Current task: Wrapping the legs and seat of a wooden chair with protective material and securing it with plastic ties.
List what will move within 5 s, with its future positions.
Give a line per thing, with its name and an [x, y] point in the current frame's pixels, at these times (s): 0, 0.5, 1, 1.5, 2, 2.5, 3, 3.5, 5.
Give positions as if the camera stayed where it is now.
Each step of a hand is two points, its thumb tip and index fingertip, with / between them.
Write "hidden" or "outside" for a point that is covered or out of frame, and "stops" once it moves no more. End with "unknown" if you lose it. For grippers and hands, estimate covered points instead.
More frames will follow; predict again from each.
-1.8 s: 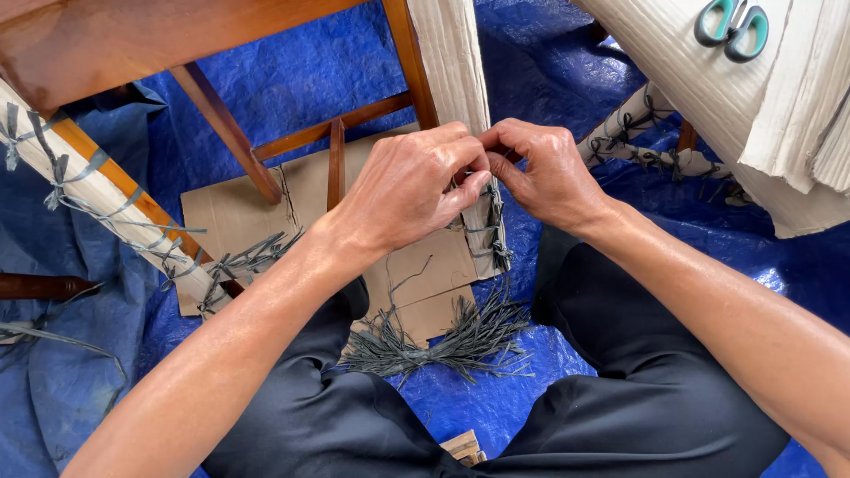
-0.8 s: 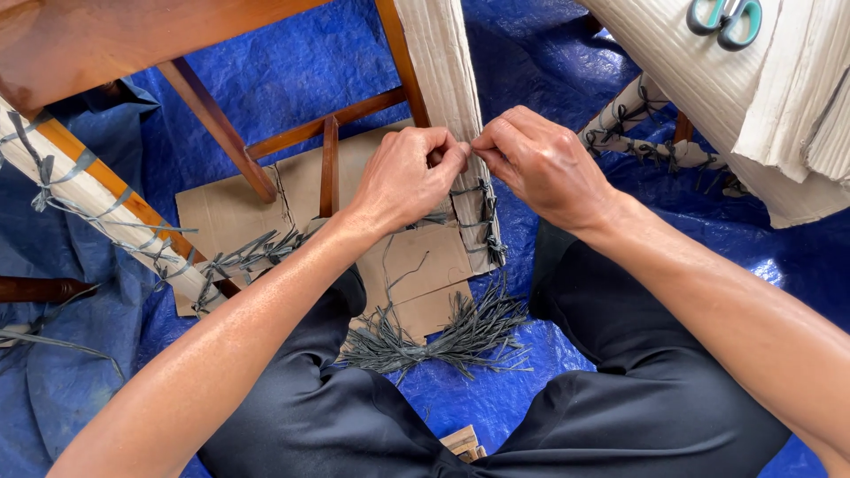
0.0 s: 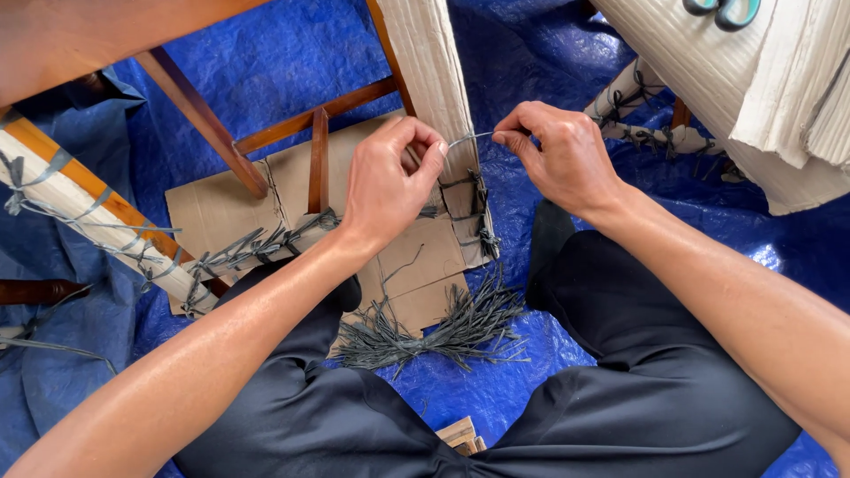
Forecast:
gray plastic tie: [467, 137] [470, 132] [475, 136] [476, 132] [477, 125] [474, 134] [479, 124] [470, 143] [482, 125]
left hand: [444, 146]/[436, 150] [449, 138]/[440, 143] [454, 146]/[443, 145] [461, 152]/[448, 148] [476, 145]/[465, 142] [472, 140]/[463, 128] [468, 157]/[474, 140] [456, 144]/[454, 134] [472, 137]/[479, 117]
right hand: [497, 136]/[507, 131] [512, 114]/[511, 115] [489, 128]/[484, 132] [493, 115]/[499, 121] [474, 123]/[479, 125] [471, 140]/[471, 135] [477, 127]/[477, 133] [478, 133]/[476, 142] [485, 134]/[493, 125]

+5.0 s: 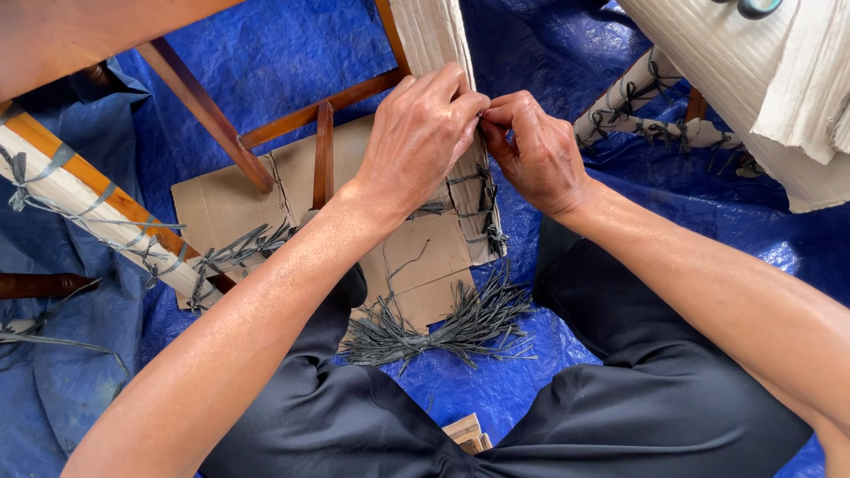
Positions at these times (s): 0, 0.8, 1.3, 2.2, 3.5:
gray plastic tie: [482, 114] [482, 121] [482, 122] [475, 129] [475, 134]
left hand: [473, 127]/[479, 106] [469, 118]/[468, 111] [463, 125]/[473, 106] [465, 129]/[463, 117] [457, 132]/[465, 114]
right hand: [486, 123]/[493, 114] [489, 120]/[492, 112] [493, 127]/[500, 120] [484, 148]/[497, 144] [486, 154]/[501, 152]

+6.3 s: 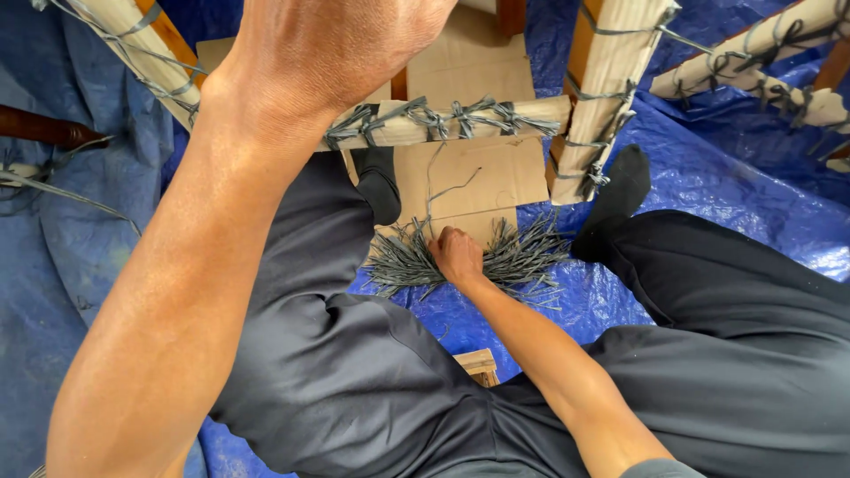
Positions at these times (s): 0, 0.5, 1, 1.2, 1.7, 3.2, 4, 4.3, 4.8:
gray plastic tie: [436, 197] [456, 199] [432, 141] [542, 12] outside hidden outside outside outside
right hand: [432, 239]/[443, 241] [437, 221]/[442, 220] [435, 169]/[435, 162] [601, 42]/[578, 18] outside outside outside outside outside

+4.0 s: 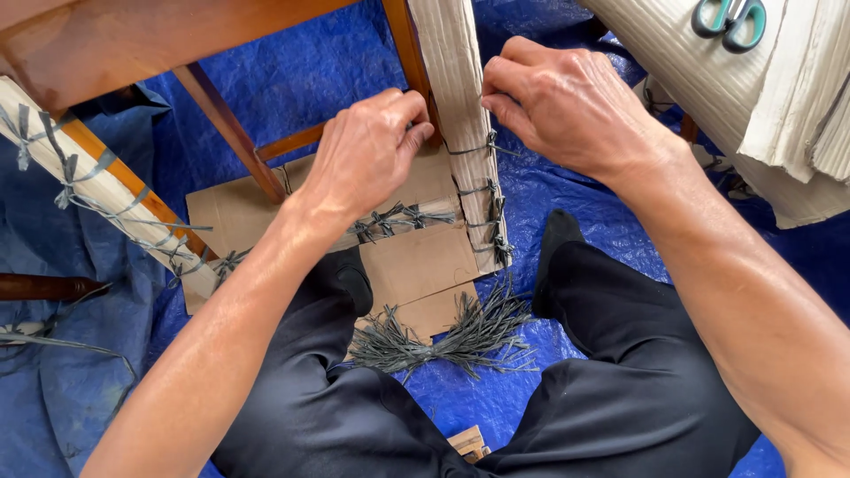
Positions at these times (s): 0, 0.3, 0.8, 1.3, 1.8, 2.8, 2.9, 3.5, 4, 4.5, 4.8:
gray plastic tie: [458, 113] [477, 117] [472, 124] [466, 130] [473, 113] [474, 105] [473, 107] [469, 104] [469, 104] [472, 96] [475, 110]
left hand: [430, 127]/[418, 124] [450, 145]/[443, 135] [488, 125]/[477, 120] [460, 115]/[465, 112] [471, 105]/[474, 133] [464, 99]/[453, 108] [467, 103]/[457, 109] [463, 110]/[460, 98] [463, 108]/[457, 96] [450, 105]/[450, 87] [475, 115]/[483, 88]
right hand: [491, 102]/[500, 87] [476, 123]/[479, 110] [480, 128]/[476, 116] [481, 126]/[470, 118] [483, 125]/[489, 113] [485, 113]/[494, 107] [485, 108]/[493, 105] [483, 98]/[490, 98] [476, 106]/[471, 93] [504, 84]/[508, 80] [479, 105]/[480, 98]

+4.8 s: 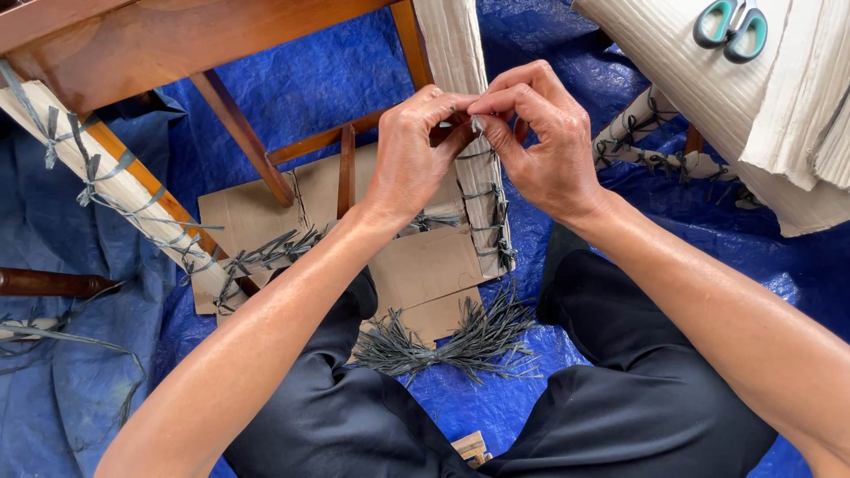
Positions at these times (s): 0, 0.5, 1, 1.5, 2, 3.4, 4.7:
gray plastic tie: [475, 121] [479, 110] [518, 122] [485, 112] [492, 104] [481, 96] [490, 98]
left hand: [475, 126]/[483, 99] [486, 110]/[480, 89] [527, 135]/[514, 110] [494, 128]/[503, 69] [475, 125]/[476, 106] [474, 90]/[475, 107] [474, 102]/[448, 106]
right hand: [478, 116]/[479, 110] [492, 105]/[492, 98] [483, 120]/[486, 118] [485, 111]/[473, 119] [484, 109]/[475, 116] [496, 101]/[507, 96] [507, 79]/[512, 91]

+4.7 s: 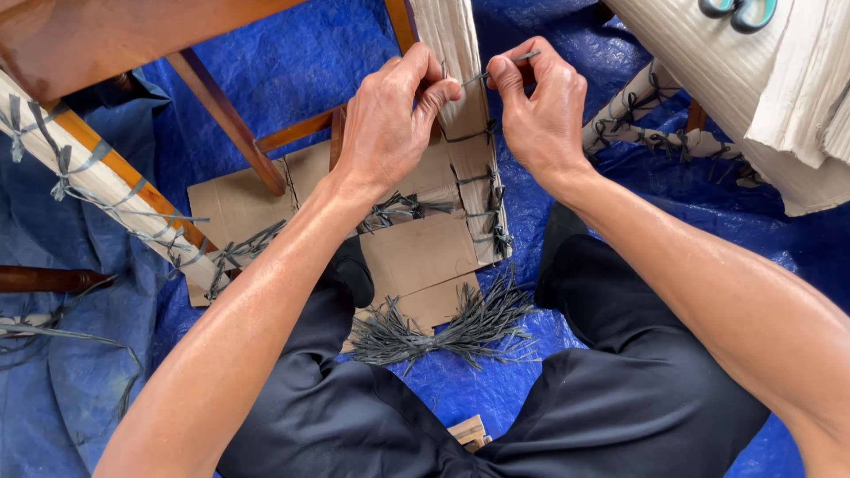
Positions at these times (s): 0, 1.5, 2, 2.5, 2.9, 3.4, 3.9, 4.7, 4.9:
gray plastic tie: [474, 80] [473, 75] [467, 80] [475, 73] [466, 73] [460, 81] [461, 78] [459, 90] [462, 79]
left hand: [457, 84]/[430, 89] [455, 79]/[436, 83] [461, 89]/[446, 91] [479, 57]/[462, 59] [476, 57]/[457, 48] [453, 98]/[437, 96] [456, 97]/[438, 97] [421, 55]/[426, 39] [451, 81]/[452, 51]
right hand: [491, 58]/[498, 71] [489, 62]/[495, 64] [464, 69]/[471, 67] [461, 86]/[462, 81] [460, 84]/[467, 84] [461, 76]/[466, 84] [462, 76]/[466, 82] [464, 84]/[473, 88] [467, 86]/[472, 82]

